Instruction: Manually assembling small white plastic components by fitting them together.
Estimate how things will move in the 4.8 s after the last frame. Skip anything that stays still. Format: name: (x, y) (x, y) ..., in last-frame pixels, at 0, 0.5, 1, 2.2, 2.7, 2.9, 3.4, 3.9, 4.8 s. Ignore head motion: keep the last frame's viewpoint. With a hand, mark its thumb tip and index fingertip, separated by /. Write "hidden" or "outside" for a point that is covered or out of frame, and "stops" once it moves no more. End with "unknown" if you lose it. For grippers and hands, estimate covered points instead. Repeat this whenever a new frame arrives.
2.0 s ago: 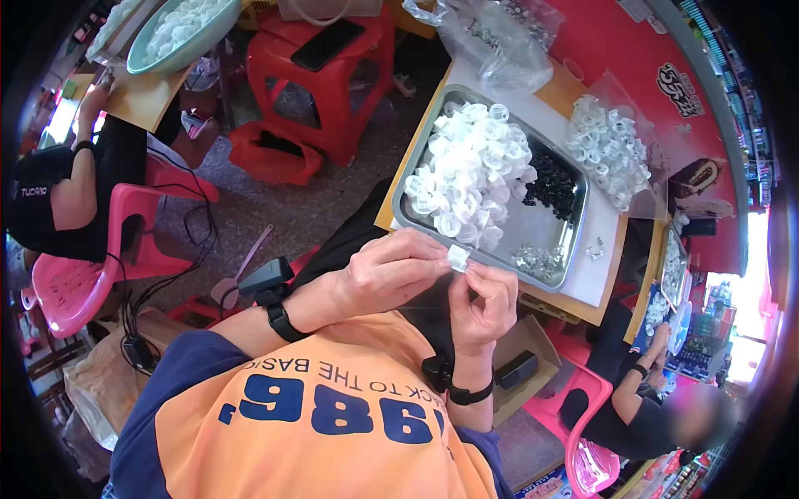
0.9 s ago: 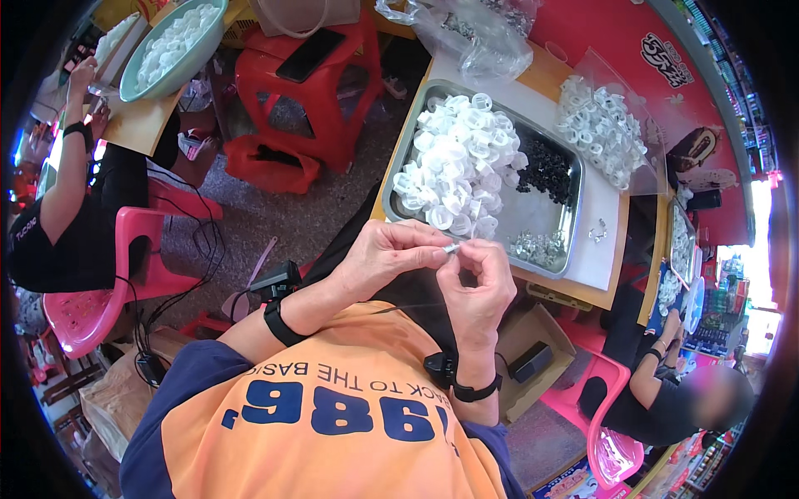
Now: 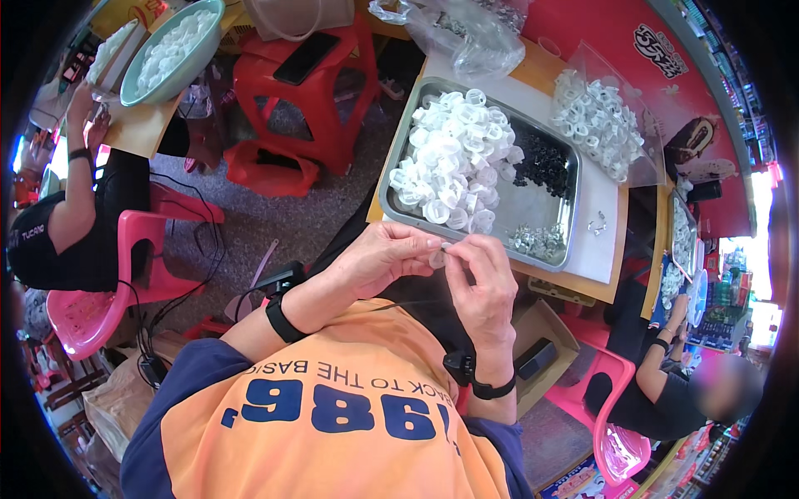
white plastic cap: (439, 256) (441, 260) (440, 264) (444, 247) (439, 253) (437, 253) (438, 246) (437, 257) (432, 305)
left hand: (427, 236)/(439, 243) (429, 236)/(437, 243) (429, 241)/(437, 249) (427, 252)/(431, 242) (426, 250)/(429, 244) (424, 252)/(426, 246) (422, 255)/(431, 245) (420, 268)/(431, 257) (415, 311)/(420, 289)
right hand: (448, 255)/(451, 246) (456, 262)/(463, 254) (449, 263)/(455, 255) (447, 254)/(454, 247) (446, 255)/(450, 249) (442, 254)/(448, 249) (441, 259)/(450, 254) (442, 269)/(453, 263) (441, 307)/(445, 301)

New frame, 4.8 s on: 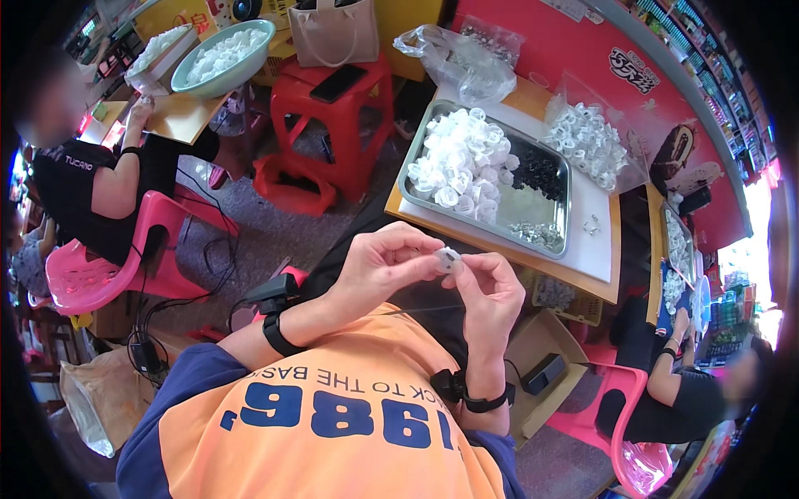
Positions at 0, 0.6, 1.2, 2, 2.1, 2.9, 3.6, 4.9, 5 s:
white plastic cap: (447, 259) (435, 247) (440, 248) (442, 249) (442, 250) (440, 250) (437, 248) (443, 255) (442, 255)
left hand: (431, 262)/(436, 242) (425, 243)/(430, 235) (427, 244)/(438, 234) (430, 254)/(440, 240) (430, 253)/(440, 240) (427, 248)/(438, 238) (421, 241)/(432, 231) (421, 266)/(428, 258) (421, 266)/(429, 258)
right hand: (455, 262)/(458, 258) (436, 259)/(442, 255) (448, 250)/(452, 247) (450, 251)/(456, 248) (450, 250)/(456, 248) (447, 250)/(453, 249) (442, 252)/(451, 244) (447, 265)/(453, 262) (447, 265)/(452, 262)

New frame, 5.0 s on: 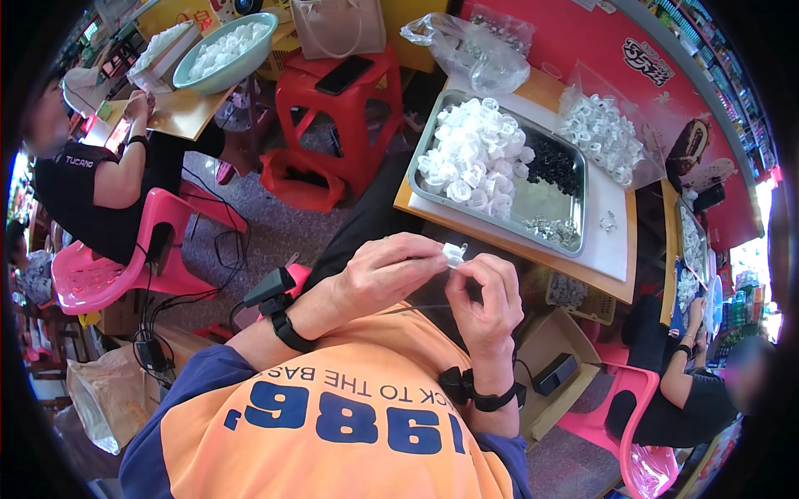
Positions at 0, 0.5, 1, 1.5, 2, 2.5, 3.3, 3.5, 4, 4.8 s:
white plastic cap: (453, 254) (454, 252) (533, 240) hidden hidden hidden hidden hidden hidden hidden
white plastic cap: hidden hidden hidden hidden (532, 179) (459, 247) (457, 242) (456, 244) (454, 234) (450, 232)
left hand: (431, 266)/(440, 258) (436, 262)/(440, 257) (441, 218)/(446, 215) (465, 259)/(472, 259) (456, 254)/(463, 257) (458, 241)/(464, 234) (450, 234)/(458, 231) (451, 234)/(457, 232) (450, 222)/(464, 222) (450, 221)/(462, 225)
right hand: (459, 265)/(464, 262) (461, 261)/(466, 257) (548, 236)/(547, 233) (570, 134)/(572, 127) (530, 187)/(533, 180) (472, 247)/(464, 238) (537, 224)/(541, 218) (533, 227)/(535, 223) (539, 218)/(536, 214) (526, 217)/(524, 211)

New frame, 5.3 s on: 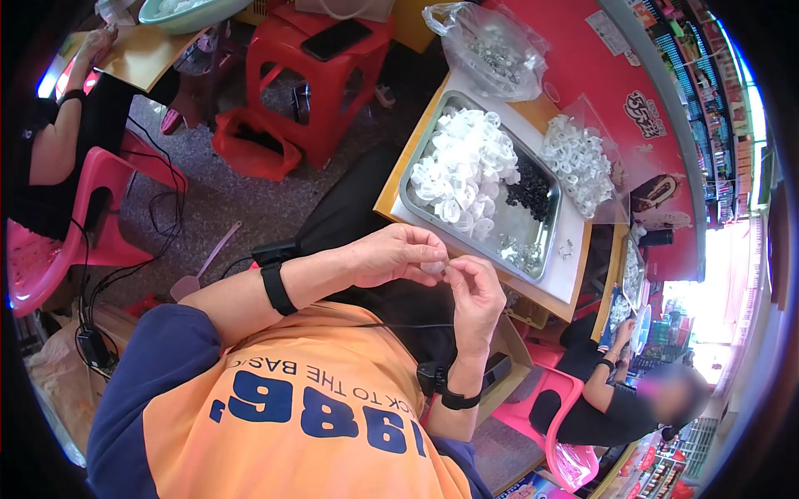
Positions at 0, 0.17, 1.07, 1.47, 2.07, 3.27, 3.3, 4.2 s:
white plastic cap: (433, 266) (431, 271) (441, 267) (439, 268) (438, 264) (431, 253) (438, 252) (479, 256)
left hand: (440, 247)/(440, 256) (437, 250)/(440, 261) (434, 253)/(446, 254) (434, 255)/(445, 256) (432, 246)/(444, 254) (428, 234)/(441, 242) (432, 230)/(445, 237) (475, 233)/(482, 242)
right hand: (449, 267)/(454, 262) (447, 271)/(452, 265) (444, 277)/(450, 271) (442, 276)/(448, 272) (437, 281)/(446, 269) (522, 214)/(520, 212) (528, 215)/(524, 214) (539, 258)/(542, 244)

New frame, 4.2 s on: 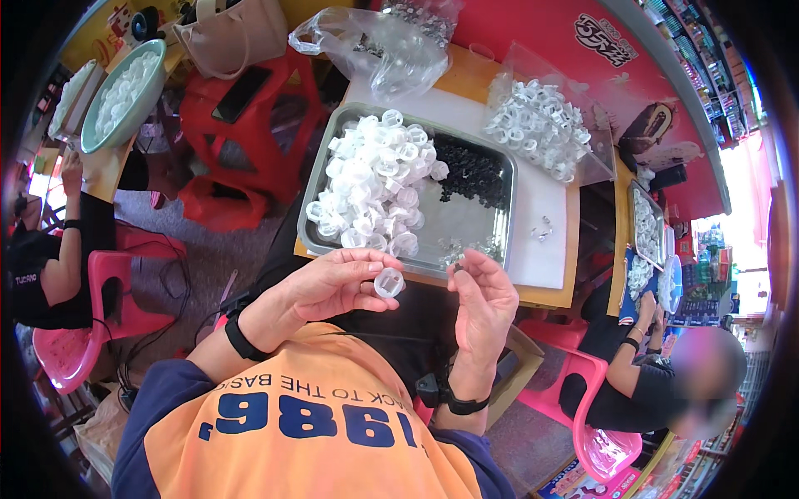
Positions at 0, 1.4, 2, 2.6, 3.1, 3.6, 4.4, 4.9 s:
white plastic cap: (390, 282) (390, 301) (388, 301) (399, 282) (395, 284) (401, 280) (406, 283) (399, 290)
left hand: (375, 260)/(394, 264) (378, 277)/(403, 285) (379, 277)/(399, 289) (385, 283)/(391, 273) (384, 290)/(389, 277) (383, 290)/(388, 278) (386, 289)/(389, 282) (385, 299)/(389, 288)
right hand: (460, 270)/(465, 251) (401, 299)/(396, 286) (395, 296)/(400, 280) (401, 285)/(405, 273) (396, 288)/(404, 282) (401, 290)/(411, 288) (407, 291)/(419, 284) (400, 295)/(410, 282)

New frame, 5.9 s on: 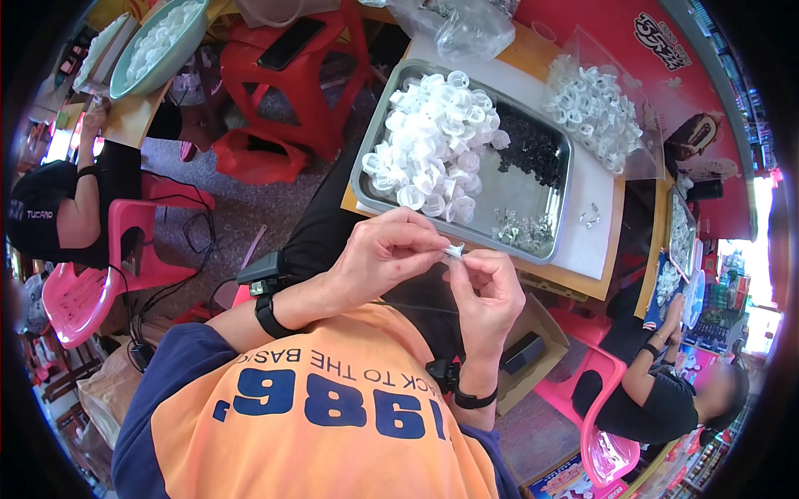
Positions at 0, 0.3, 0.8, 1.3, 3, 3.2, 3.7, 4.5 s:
white plastic cap: hidden hidden hidden hidden hidden hidden (482, 185) (431, 228)
left hand: (433, 258)/(443, 241) (432, 256)/(442, 245) (427, 262)/(438, 255) (429, 264)/(441, 251) (413, 226)/(422, 216) (415, 228)/(423, 219) (419, 222)/(427, 217) (426, 223)/(440, 208)
right hand: (450, 263)/(463, 256) (447, 262)/(460, 251) (447, 270)/(454, 268) (451, 265)/(459, 260) (477, 183)/(485, 177) (476, 184)/(481, 179) (491, 186)/(494, 178) (507, 222)/(504, 213)

